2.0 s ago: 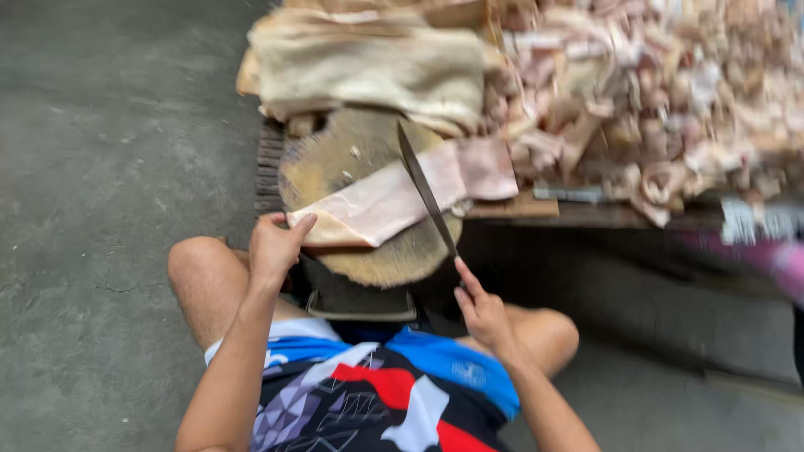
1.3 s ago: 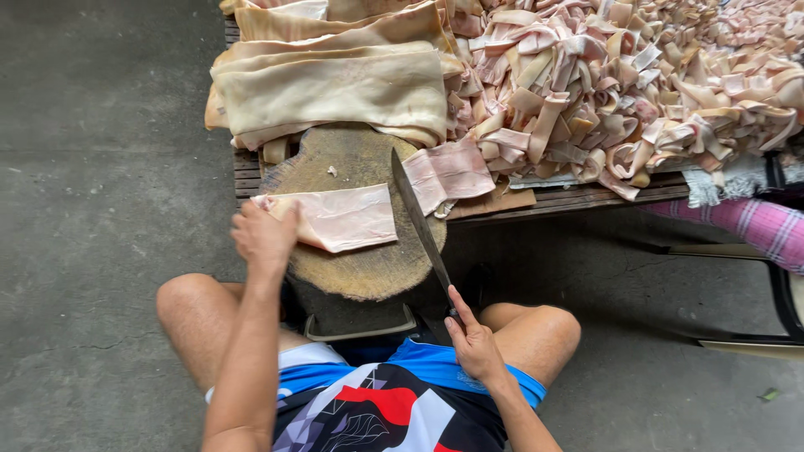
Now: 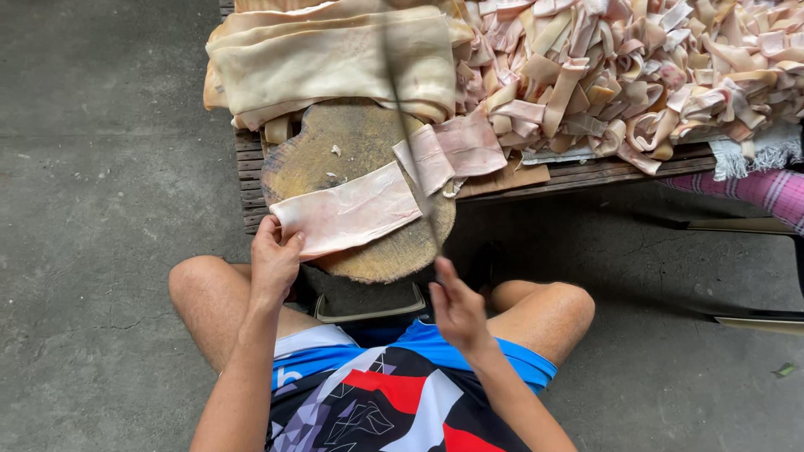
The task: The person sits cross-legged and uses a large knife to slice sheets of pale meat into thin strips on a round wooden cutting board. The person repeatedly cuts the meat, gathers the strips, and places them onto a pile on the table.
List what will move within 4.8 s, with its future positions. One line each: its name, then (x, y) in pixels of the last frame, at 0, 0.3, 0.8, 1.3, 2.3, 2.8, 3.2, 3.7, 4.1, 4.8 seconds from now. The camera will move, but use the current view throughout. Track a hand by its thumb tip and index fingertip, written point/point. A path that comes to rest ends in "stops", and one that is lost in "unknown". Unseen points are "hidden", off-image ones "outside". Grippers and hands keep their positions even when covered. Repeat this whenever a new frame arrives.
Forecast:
large knife: (412, 157) (419, 195) (404, 190) (407, 214) (426, 162) (388, 206) (409, 196) (403, 214) (401, 211) (406, 197)
long pink pork skin strip: (348, 213) (338, 224) (352, 222) (347, 231) (352, 224) (323, 215) (368, 210) stops
left hand: (301, 234)/(294, 220) (301, 224)/(292, 210) (312, 230)/(307, 213) (309, 225)/(304, 209) (330, 224)/(320, 207) (317, 218)/(304, 204) (330, 218)/(314, 210) (341, 206)/(337, 197) (342, 205)/(343, 198) (336, 199)/(337, 194)
right hand: (434, 288)/(445, 259) (442, 295)/(445, 260) (433, 298)/(438, 259) (432, 307)/(436, 274) (453, 315)/(465, 272) (422, 295)/(422, 262) (436, 301)/(441, 264) (432, 307)/(432, 271) (426, 302)/(427, 266) (436, 297)/(438, 261)

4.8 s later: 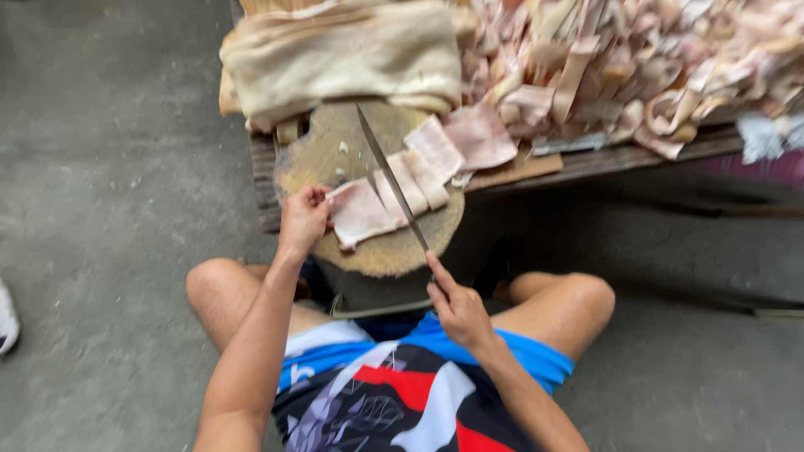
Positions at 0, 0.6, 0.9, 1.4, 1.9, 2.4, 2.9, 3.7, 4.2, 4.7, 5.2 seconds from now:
large knife: (397, 191) (371, 213) (398, 150) (402, 198) (528, 188) (544, 183) (529, 197) (419, 178) (545, 121) (428, 207) (414, 198)
long pink pork skin strip: (362, 211) (363, 214) (371, 208) (384, 206) (414, 194) (481, 51) hidden hidden hidden hidden hidden
folded pink pork skin piece: (465, 139) (465, 139) (465, 139) (465, 139) (465, 139) (465, 139) (468, 153) (358, 203) (361, 207) (360, 208) (355, 215)
left hand: (331, 198)/(333, 193) (329, 204)/(329, 205) (307, 209)/(312, 203) (336, 225)/(365, 189) (410, 212)/(430, 199) (506, 62)/(486, 28) (442, 169)/(425, 167) (305, 215)/(307, 204) (298, 217)/(305, 205) (298, 218)/(305, 208) (298, 229)/(305, 217)
right hand: (433, 290)/(432, 254) (407, 301)/(406, 265) (434, 319)/(449, 281) (434, 300)/(440, 259) (509, 289)/(534, 256) (518, 278)/(544, 247) (512, 281)/(536, 252) (448, 285)/(455, 248) (504, 307)/(540, 276) (455, 293)/(458, 257) (437, 291)/(441, 257)

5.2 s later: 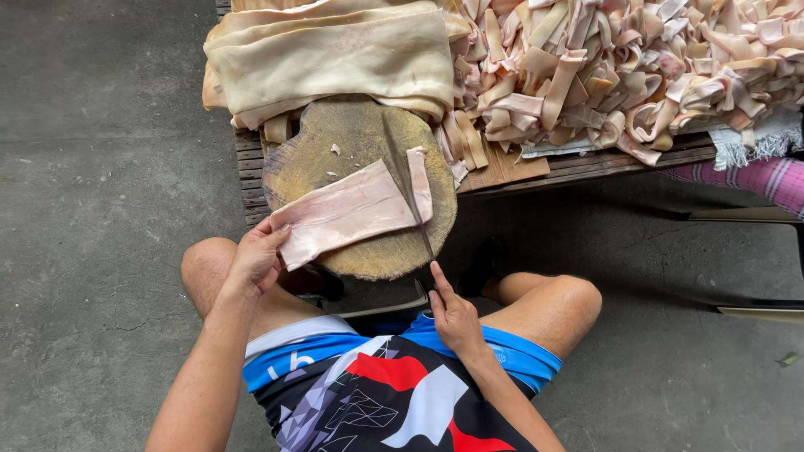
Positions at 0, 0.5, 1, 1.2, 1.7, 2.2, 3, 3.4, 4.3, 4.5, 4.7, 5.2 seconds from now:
large knife: (410, 198) (424, 144) (412, 177) (436, 148) (421, 161) (383, 193) (385, 187) (361, 179) (349, 212) (389, 188) (466, 170) (562, 185)
folded pink pork skin piece: (348, 213) (348, 210) (355, 211) (359, 207) (359, 203) (362, 202) (375, 194) (384, 194) (391, 192) (396, 181) (417, 174) (468, 170)
left hand: (288, 227)/(295, 214) (295, 225)/(301, 212) (313, 217)/(320, 205) (321, 217)/(327, 205) (321, 215)/(328, 203) (325, 214)/(331, 203) (327, 214)/(332, 212) (334, 214)/(335, 212) (299, 216)/(298, 207) (333, 223)/(358, 188) (395, 205)/(435, 188) (443, 189)/(474, 172)
right hand: (430, 292)/(435, 258) (439, 296)/(451, 269) (441, 297)/(447, 257) (451, 322)/(473, 292) (454, 292)/(459, 249) (419, 287)/(420, 253) (424, 284)/(424, 246) (406, 305)/(409, 272) (393, 296)/(390, 262) (419, 283)/(425, 245) (470, 281)/(490, 241) (538, 262)/(547, 238)

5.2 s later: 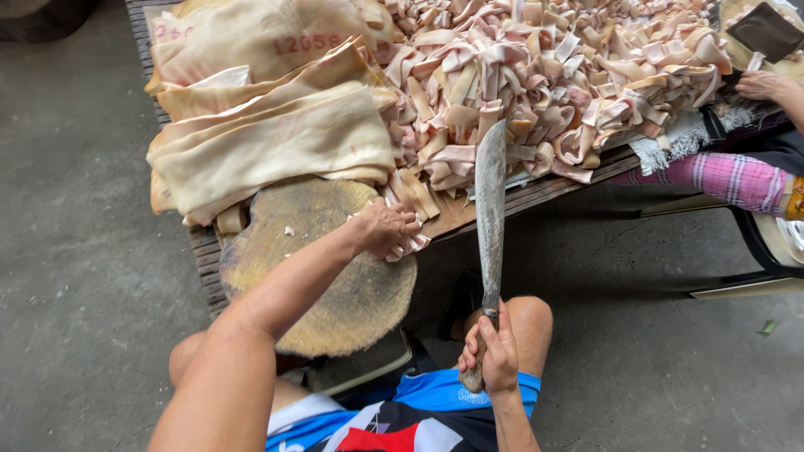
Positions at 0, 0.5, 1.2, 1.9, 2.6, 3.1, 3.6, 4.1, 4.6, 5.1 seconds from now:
large knife: (490, 239) (509, 241) (416, 262) (433, 248) (469, 217) (441, 197) (379, 233) (484, 176) (358, 239) (353, 254)
folded pink pork skin piece: (404, 236) (420, 159) hidden hidden hidden hidden hidden hidden hidden hidden
long cream pork skin strip: (276, 148) (276, 148) (294, 169) (285, 139) (358, 254) (361, 257) (361, 243) (328, 261) (318, 269) (313, 278)
left hand: (385, 258)/(412, 235) (430, 179)/(421, 164) (229, 180)/(169, 181) (269, 80)/(273, 92) (277, 302)/(285, 294) (288, 300)/(271, 293) (284, 282)/(275, 275) (241, 300)/(240, 292) (242, 306)/(240, 296) (239, 309)/(237, 298)
right hand: (485, 319)/(490, 290) (490, 329)/(504, 299) (443, 353)/(440, 341) (444, 329)/(443, 320) (467, 310)/(467, 305) (416, 272)/(426, 271) (408, 309)/(414, 306) (472, 340)/(501, 301) (401, 317)/(397, 281) (397, 338)/(393, 301)

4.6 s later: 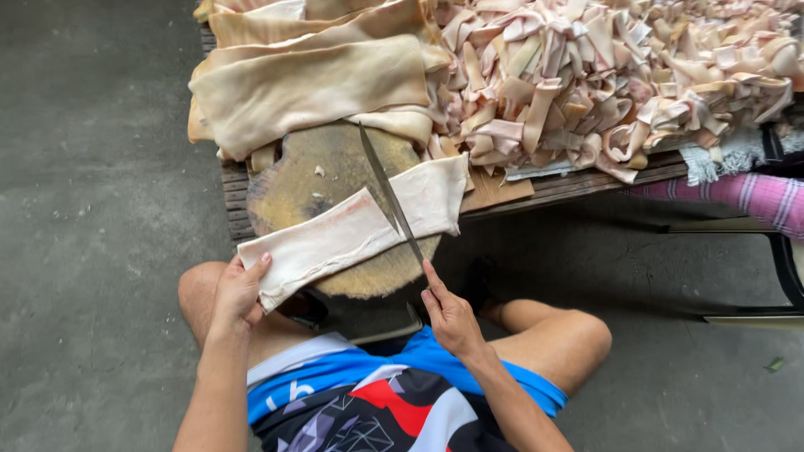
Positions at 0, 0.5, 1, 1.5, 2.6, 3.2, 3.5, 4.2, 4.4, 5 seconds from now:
large knife: (394, 207) (387, 221) (366, 228) (393, 163) (368, 195) (352, 212) (349, 196) (356, 169) (312, 208) (442, 190)
long cream pork skin strip: (345, 234) (340, 240) (315, 254) (320, 254) (322, 247) (317, 248) (327, 246) (325, 245) (330, 241) (362, 216)
left hand: (268, 254)/(266, 245) (265, 256)/(264, 245) (263, 258)/(262, 246) (277, 263)/(275, 253) (290, 252)/(290, 240) (298, 247)/(300, 236) (296, 244)/(295, 235) (290, 250)/(290, 252) (274, 255)/(275, 257) (335, 249)/(390, 218)
right hand: (424, 291)/(426, 255) (417, 311)/(420, 274) (399, 311)/(398, 278) (425, 334)/(436, 303) (415, 313)/(417, 271) (389, 300)/(387, 264) (406, 320)/(404, 277) (409, 321)/(412, 277) (376, 325)/(370, 292) (454, 298)/(466, 258)

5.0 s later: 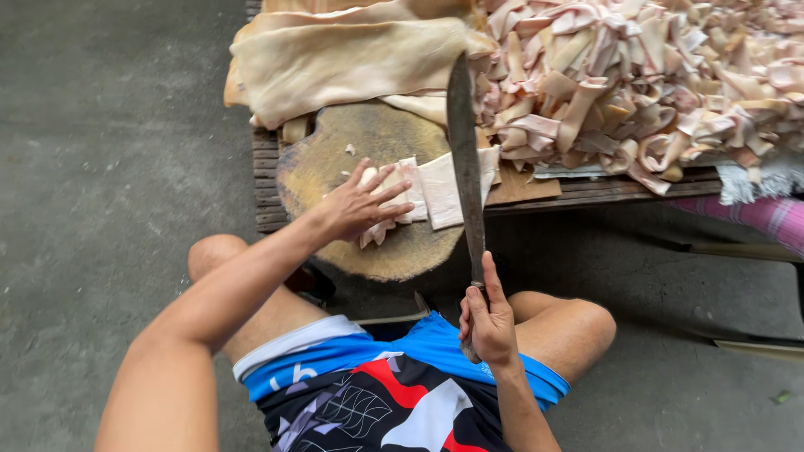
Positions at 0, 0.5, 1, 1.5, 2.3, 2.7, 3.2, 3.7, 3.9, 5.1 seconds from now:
large knife: (469, 182) (517, 206) (528, 211) (552, 213) (401, 193) (457, 138) (405, 195) (474, 144) (387, 192) (374, 202)
long cream pork skin strip: (383, 201) (399, 198) (423, 129) hidden hidden hidden hidden hidden hidden hidden
squarish cream pork skin piece: (448, 188) (448, 188) (448, 188) (461, 183) (368, 228) (364, 225) (348, 229) (370, 220) stops
left hand: (352, 232)/(411, 206) (375, 215)/(416, 181) (428, 142)/(418, 145) (470, 176)/(438, 139) (329, 224)/(332, 216) (320, 223)/(321, 213) (310, 225)/(312, 215) (336, 215)/(339, 207) (339, 215)/(342, 205) (326, 213)/(328, 207)
right hand: (470, 291)/(486, 253) (505, 289)/(524, 258) (513, 291)/(532, 264) (529, 285)/(550, 260) (426, 295)/(429, 261) (473, 304)/(494, 262) (436, 277)/(439, 245) (457, 307)/(476, 279) (420, 281)/(418, 252) (415, 291)/(412, 261)

